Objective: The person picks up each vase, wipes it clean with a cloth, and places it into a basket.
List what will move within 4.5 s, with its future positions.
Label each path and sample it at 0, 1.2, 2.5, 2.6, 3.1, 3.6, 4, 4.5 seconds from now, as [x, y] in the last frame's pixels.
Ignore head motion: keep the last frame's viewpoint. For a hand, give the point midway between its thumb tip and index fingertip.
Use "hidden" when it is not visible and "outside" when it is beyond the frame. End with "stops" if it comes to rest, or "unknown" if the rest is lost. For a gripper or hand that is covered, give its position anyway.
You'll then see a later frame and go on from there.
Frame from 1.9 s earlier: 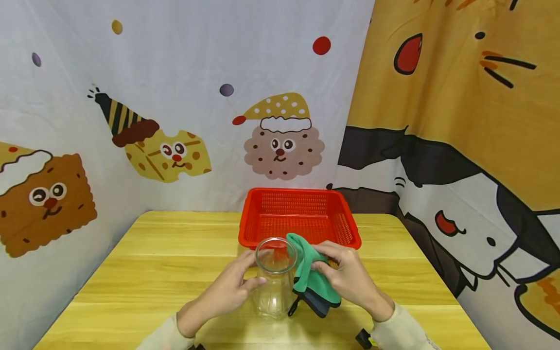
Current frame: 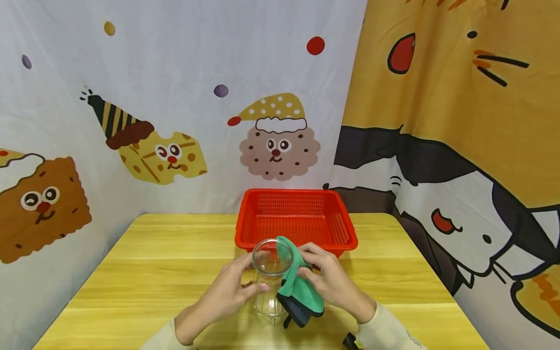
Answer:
green and gray cloth: [300, 283] [302, 295] [309, 309] [309, 309] [309, 308] [308, 308] [308, 306] [306, 300]
right hand: [292, 266] [293, 282] [296, 297] [296, 298] [293, 295] [293, 291] [292, 284] [293, 281]

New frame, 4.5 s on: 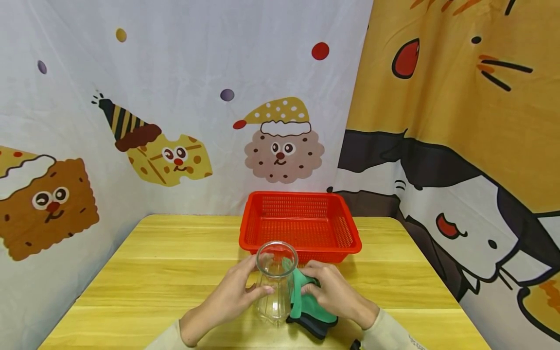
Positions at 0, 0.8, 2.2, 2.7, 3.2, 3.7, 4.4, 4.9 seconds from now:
green and gray cloth: [309, 302] [306, 295] [302, 283] [300, 284] [301, 287] [303, 294] [306, 302] [309, 309]
right hand: [296, 283] [296, 278] [296, 267] [293, 268] [291, 271] [294, 281] [297, 288] [298, 291]

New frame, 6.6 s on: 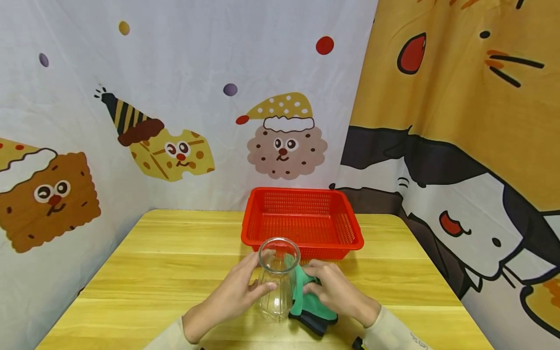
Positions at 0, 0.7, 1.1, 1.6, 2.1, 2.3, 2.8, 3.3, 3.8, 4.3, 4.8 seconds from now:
green and gray cloth: [311, 300] [308, 288] [307, 284] [308, 279] [305, 280] [305, 279] [304, 280] [304, 281] [306, 289] [308, 297] [312, 308]
right hand: [297, 286] [298, 271] [299, 271] [302, 264] [300, 265] [300, 266] [300, 262] [298, 268] [297, 275] [299, 284] [301, 295]

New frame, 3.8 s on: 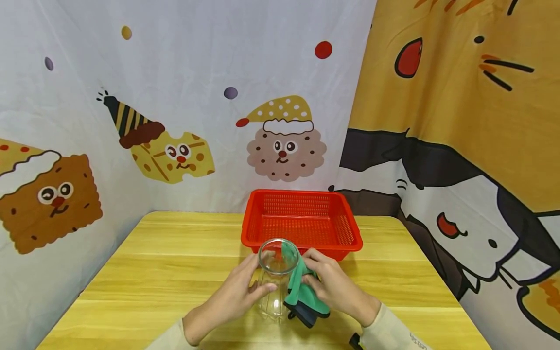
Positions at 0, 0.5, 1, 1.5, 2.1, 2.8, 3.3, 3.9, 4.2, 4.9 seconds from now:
green and gray cloth: [304, 290] [307, 298] [311, 308] [312, 310] [312, 310] [312, 308] [311, 306] [310, 298] [309, 295] [308, 285]
right hand: [296, 276] [298, 285] [300, 295] [299, 298] [299, 299] [299, 297] [299, 294] [299, 286] [299, 283] [298, 271]

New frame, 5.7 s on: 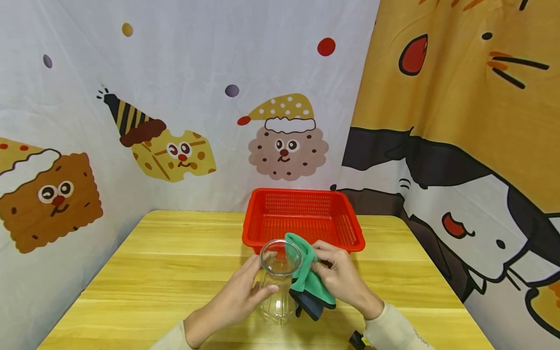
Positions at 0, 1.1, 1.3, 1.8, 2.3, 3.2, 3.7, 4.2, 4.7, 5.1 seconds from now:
right hand: [304, 263] [306, 264] [307, 265] [313, 266] [316, 266] [316, 264] [313, 265] [306, 264] [302, 267] [299, 268]

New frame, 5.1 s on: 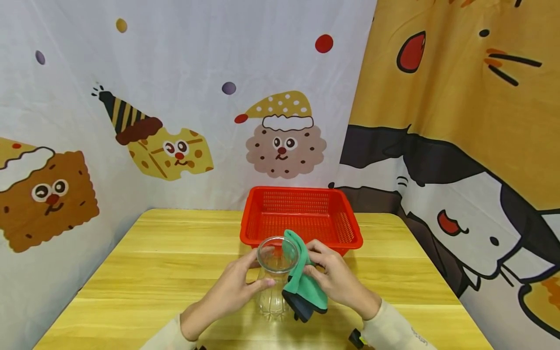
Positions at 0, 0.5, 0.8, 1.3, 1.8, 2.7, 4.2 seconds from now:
green and gray cloth: [304, 278] [304, 281] [304, 283] [306, 291] [307, 295] [312, 307] [311, 304]
right hand: [297, 267] [296, 269] [296, 273] [300, 282] [301, 287] [302, 296] [298, 292]

